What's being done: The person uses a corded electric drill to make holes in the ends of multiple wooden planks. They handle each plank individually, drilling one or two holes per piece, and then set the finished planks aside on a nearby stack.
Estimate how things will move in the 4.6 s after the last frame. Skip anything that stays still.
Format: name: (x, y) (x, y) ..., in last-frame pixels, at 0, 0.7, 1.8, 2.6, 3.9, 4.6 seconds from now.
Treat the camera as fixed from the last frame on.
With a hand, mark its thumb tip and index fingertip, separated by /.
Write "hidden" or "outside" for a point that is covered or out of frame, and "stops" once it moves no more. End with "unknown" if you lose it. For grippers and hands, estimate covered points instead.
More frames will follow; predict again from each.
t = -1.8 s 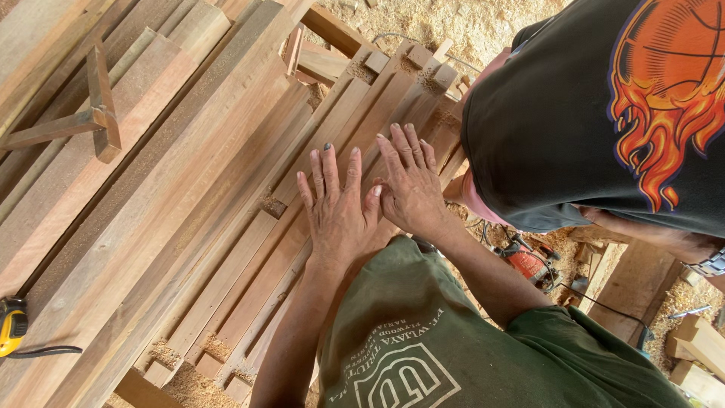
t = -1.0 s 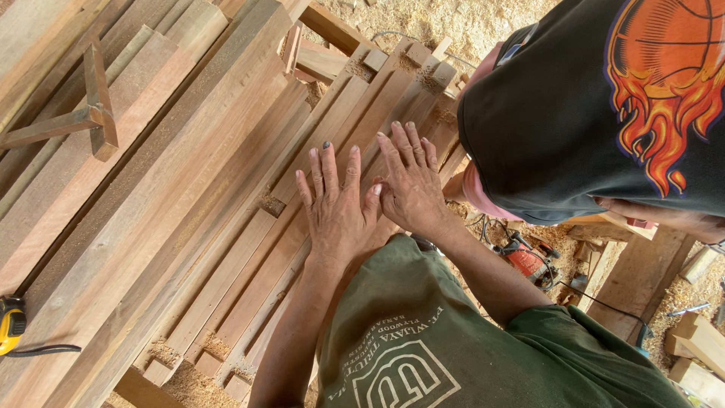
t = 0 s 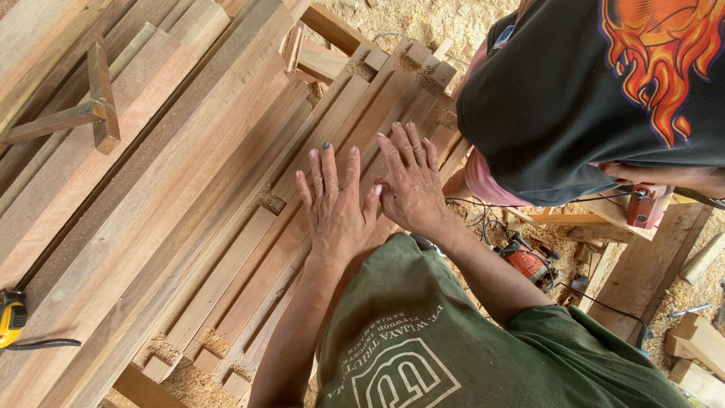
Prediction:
left hand: (379, 187)/(354, 149) (352, 178)/(328, 144) (346, 298)/(325, 296) (351, 332)/(290, 283) (322, 329)/(305, 340) (432, 402)/(441, 396)
right hand: (387, 182)/(386, 135) (362, 167)/(369, 123) (311, 170)/(297, 149) (353, 171)/(349, 140) (319, 180)/(312, 147) (241, 323)/(209, 316)

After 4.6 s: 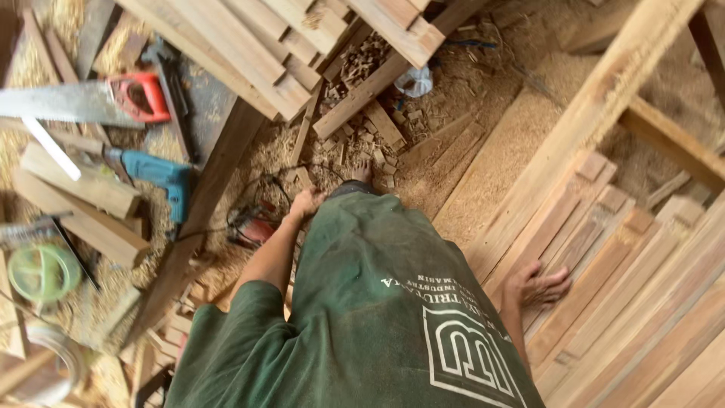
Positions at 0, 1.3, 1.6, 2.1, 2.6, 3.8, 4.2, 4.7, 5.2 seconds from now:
blue corded electric drill: (159, 173) (117, 164) (115, 167) (235, 173) (315, 150) (325, 155) (345, 136) (376, 101) (368, 100)
left hand: (338, 184)/(324, 178) (133, 140)/(110, 178) (132, 151)/(116, 177) (255, 164)/(245, 172) (346, 149)/(318, 142) (310, 188)/(290, 176) (326, 199)/(284, 168) (269, 243)/(268, 244) (234, 272)/(251, 270)
right hand: (537, 256)/(570, 265) (429, 171)/(446, 165) (429, 169)/(443, 164) (381, 124)/(382, 122) (305, 114)/(304, 128) (311, 95)/(298, 124) (340, 72)/(317, 100) (383, 39)/(342, 53) (378, 39)/(338, 54)

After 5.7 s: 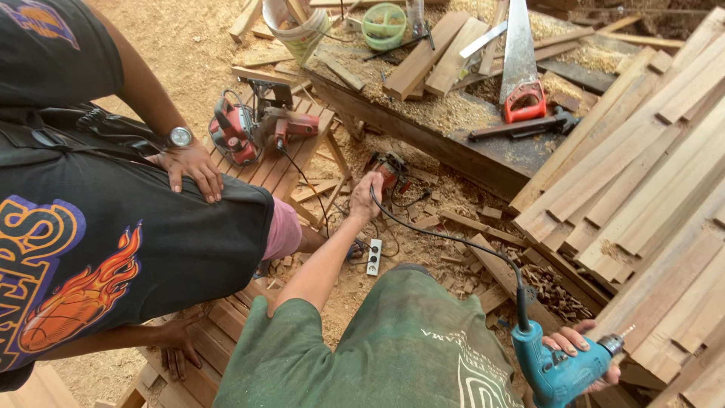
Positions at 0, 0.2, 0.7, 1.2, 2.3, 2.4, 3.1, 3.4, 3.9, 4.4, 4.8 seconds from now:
blue corded electric drill: (563, 372) (560, 371) (555, 370) (558, 387) (540, 360) (540, 350) (526, 226) (516, 197) (526, 200) (540, 223) (551, 253)
left hand: (381, 172)/(381, 183) (393, 244)/(396, 243) (409, 264)/(402, 270) (411, 265)/(398, 264) (498, 364)/(541, 326) (506, 370)/(550, 328) (499, 240)/(521, 211) (490, 209)/(511, 183) (498, 200)/(526, 185) (513, 217)/(547, 208) (525, 244)/(560, 240)
right hand: (618, 377)/(590, 331) (614, 378)/(589, 332) (607, 376)/(580, 333) (613, 395)/(583, 349) (600, 364)/(565, 337) (592, 342)/(556, 321) (564, 243)/(531, 242) (558, 229)/(572, 256) (555, 235)/(588, 266) (545, 249)/(550, 269) (533, 268)/(537, 283)

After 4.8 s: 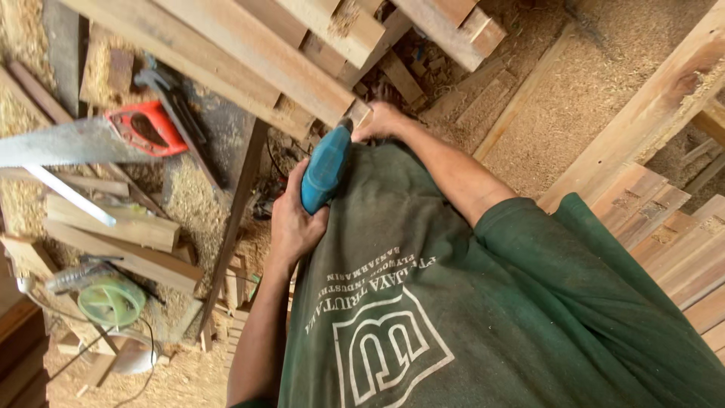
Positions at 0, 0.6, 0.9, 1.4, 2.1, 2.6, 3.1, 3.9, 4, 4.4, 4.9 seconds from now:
blue corded electric drill: (325, 168) (338, 165) (344, 161) (350, 157) (352, 151) (352, 153) (353, 146) (354, 146) (356, 144) (355, 149) (355, 151)
left hand: (320, 206)/(305, 157) (334, 203)/(320, 154) (343, 197)/(324, 154) (349, 192)/(331, 151) (352, 187)/(335, 148) (352, 189)/(333, 148) (353, 181)/(335, 139) (354, 182)/(335, 140) (356, 179)/(338, 141) (354, 186)/(336, 144) (354, 190)/(336, 145)
right hand: (343, 143)/(359, 112) (352, 146)/(365, 118) (346, 149)/(367, 117) (345, 151)/(370, 115) (349, 149)/(370, 118) (347, 149)/(369, 114) (351, 145)/(366, 116) (353, 144)/(371, 115) (354, 145)/(371, 116) (352, 146)/(370, 119) (354, 146)/(374, 114)

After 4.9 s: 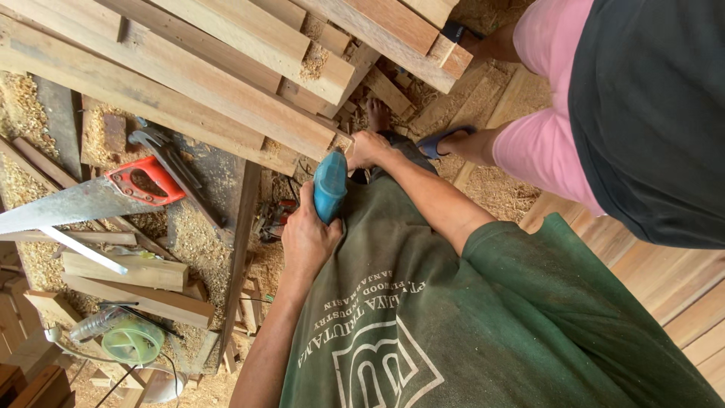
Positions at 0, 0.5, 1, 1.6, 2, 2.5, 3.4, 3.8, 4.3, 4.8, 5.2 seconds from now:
blue corded electric drill: (330, 185) (329, 178) (325, 175) (324, 178) (327, 174) (328, 171) (314, 197) (307, 200) (302, 202) (301, 205) (301, 211)
left hand: (332, 223)/(310, 181) (329, 212)/(312, 175) (326, 209)/(308, 174) (327, 216)/(306, 177) (330, 207)/(309, 173) (329, 207)/(312, 171) (316, 234)/(295, 191) (310, 239)/(289, 198) (306, 239)/(284, 200) (305, 240)/(283, 202) (304, 244)/(283, 207)
right hand: (333, 175)/(351, 139) (333, 177)/(349, 136) (332, 174)/(348, 135) (331, 168)/(349, 131) (331, 166)/(351, 131) (338, 167)/(352, 138) (332, 173)/(352, 134) (349, 163)/(362, 126) (547, 13)/(399, 3) (361, 113)/(361, 107) (344, 150)/(354, 127)

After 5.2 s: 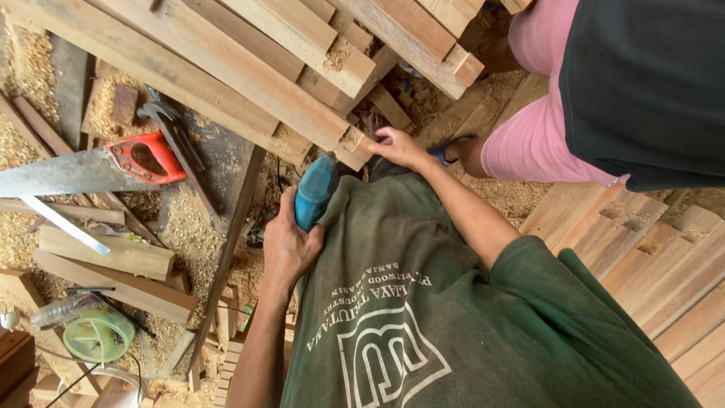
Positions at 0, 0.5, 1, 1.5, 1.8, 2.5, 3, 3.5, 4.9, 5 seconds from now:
right hand: (358, 142)/(367, 124) (339, 164)/(358, 128) (335, 164)/(357, 127) (335, 165)/(362, 123) (335, 164)/(363, 123) (341, 170)/(365, 127) (467, 181)/(481, 60) (366, 128)/(366, 93) (353, 144)/(364, 128) (352, 145)/(362, 130)

